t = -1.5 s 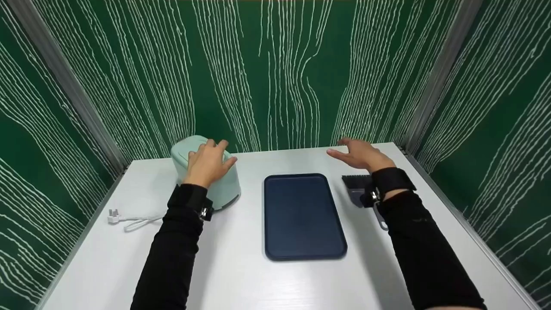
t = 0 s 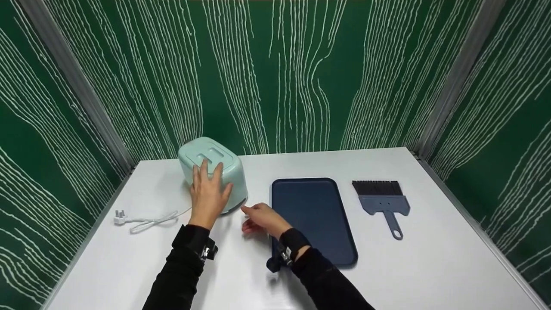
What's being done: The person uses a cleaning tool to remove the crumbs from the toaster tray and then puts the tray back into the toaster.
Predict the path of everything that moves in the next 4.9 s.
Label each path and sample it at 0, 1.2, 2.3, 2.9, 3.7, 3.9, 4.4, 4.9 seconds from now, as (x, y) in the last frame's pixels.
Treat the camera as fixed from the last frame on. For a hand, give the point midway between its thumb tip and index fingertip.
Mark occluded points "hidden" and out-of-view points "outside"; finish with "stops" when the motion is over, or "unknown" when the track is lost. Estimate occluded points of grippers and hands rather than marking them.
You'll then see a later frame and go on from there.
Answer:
right hand: (255, 209) (243, 203) (244, 205) (243, 205) (243, 206) (244, 206) (244, 206) (248, 207)

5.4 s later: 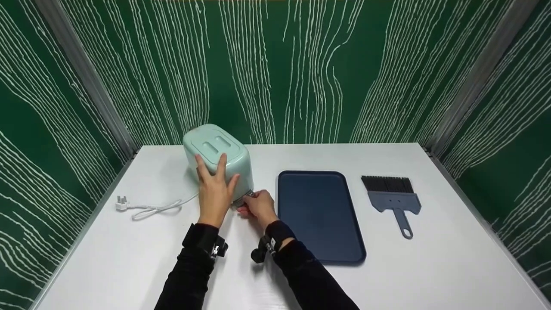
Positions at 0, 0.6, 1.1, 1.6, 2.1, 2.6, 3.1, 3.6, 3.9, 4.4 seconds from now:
metal toaster crumb tray: (243, 199) (242, 201) (242, 202) (243, 202) (245, 202) (246, 203) (249, 204) stops
right hand: (258, 197) (259, 196) (259, 198) (259, 200) (259, 204) (263, 207) (266, 209) (268, 211) stops

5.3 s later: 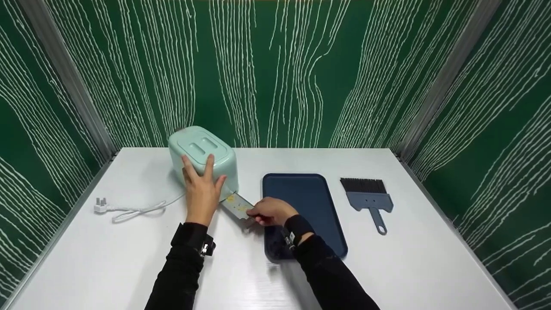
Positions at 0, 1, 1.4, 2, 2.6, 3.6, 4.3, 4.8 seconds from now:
metal toaster crumb tray: (238, 207) (239, 207) (239, 207) (241, 207) (244, 208) (249, 211) (259, 210) (274, 207)
right hand: (259, 212) (259, 213) (259, 214) (264, 214) (268, 216) (273, 220) (284, 218) (298, 216)

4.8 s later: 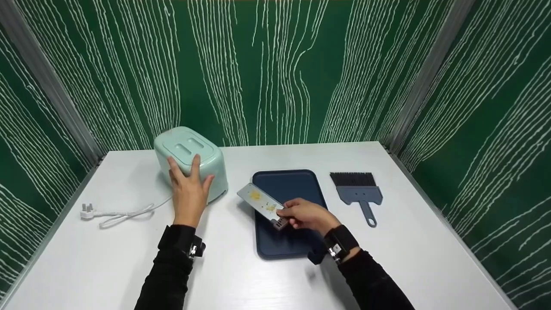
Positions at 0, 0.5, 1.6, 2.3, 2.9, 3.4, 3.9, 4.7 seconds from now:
metal toaster crumb tray: (263, 205) (268, 199) (270, 190) (272, 184) (271, 182) (272, 182) (273, 184) (274, 189)
left hand: (217, 164) (217, 164) (242, 172) (276, 189) (287, 194) (287, 193) (285, 197) (284, 201)
right hand: (288, 213) (292, 209) (293, 201) (292, 196) (290, 199) (287, 198) (285, 198) (315, 189)

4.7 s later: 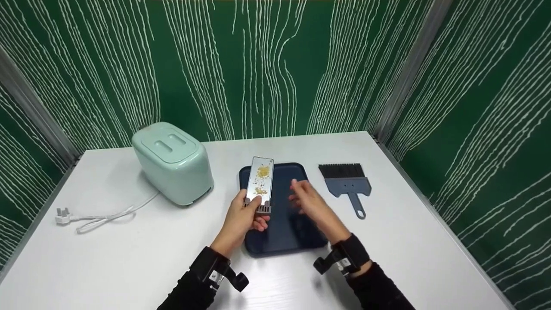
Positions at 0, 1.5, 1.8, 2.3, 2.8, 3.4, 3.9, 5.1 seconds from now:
metal toaster crumb tray: (260, 184) (258, 189) (258, 189) (258, 191) (258, 192) (256, 195) (256, 200) (248, 216)
blue hand brush with black bristles: (347, 185) (349, 186) (351, 188) (352, 188) (353, 191) (350, 184) (332, 178) (287, 196)
left hand: (271, 196) (268, 199) (267, 200) (265, 203) (264, 204) (264, 205) (261, 209) (263, 213)
right hand: (303, 183) (373, 202) (371, 204) (372, 200) (368, 200) (366, 195) (351, 190) (311, 205)

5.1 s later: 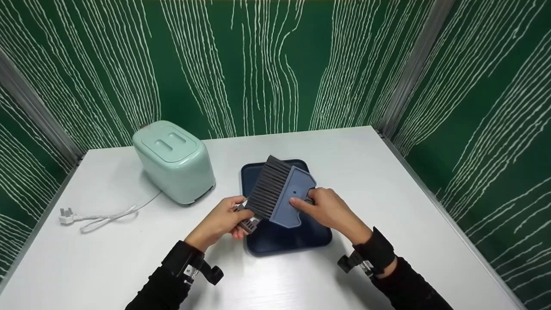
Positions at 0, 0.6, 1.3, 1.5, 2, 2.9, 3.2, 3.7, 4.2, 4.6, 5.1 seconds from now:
metal toaster crumb tray: (250, 215) (251, 207) (258, 202) (259, 202) (260, 202) (255, 214) (253, 218) (254, 208) (259, 201) stops
blue hand brush with black bristles: (288, 195) (289, 197) (304, 189) (306, 188) (312, 185) (297, 186) (290, 193) (292, 194) (302, 187) (309, 183) (314, 174)
right hand: (313, 204) (314, 206) (324, 199) (327, 198) (335, 196) (323, 199) (317, 205) (318, 206) (328, 199) (334, 195) (339, 188)

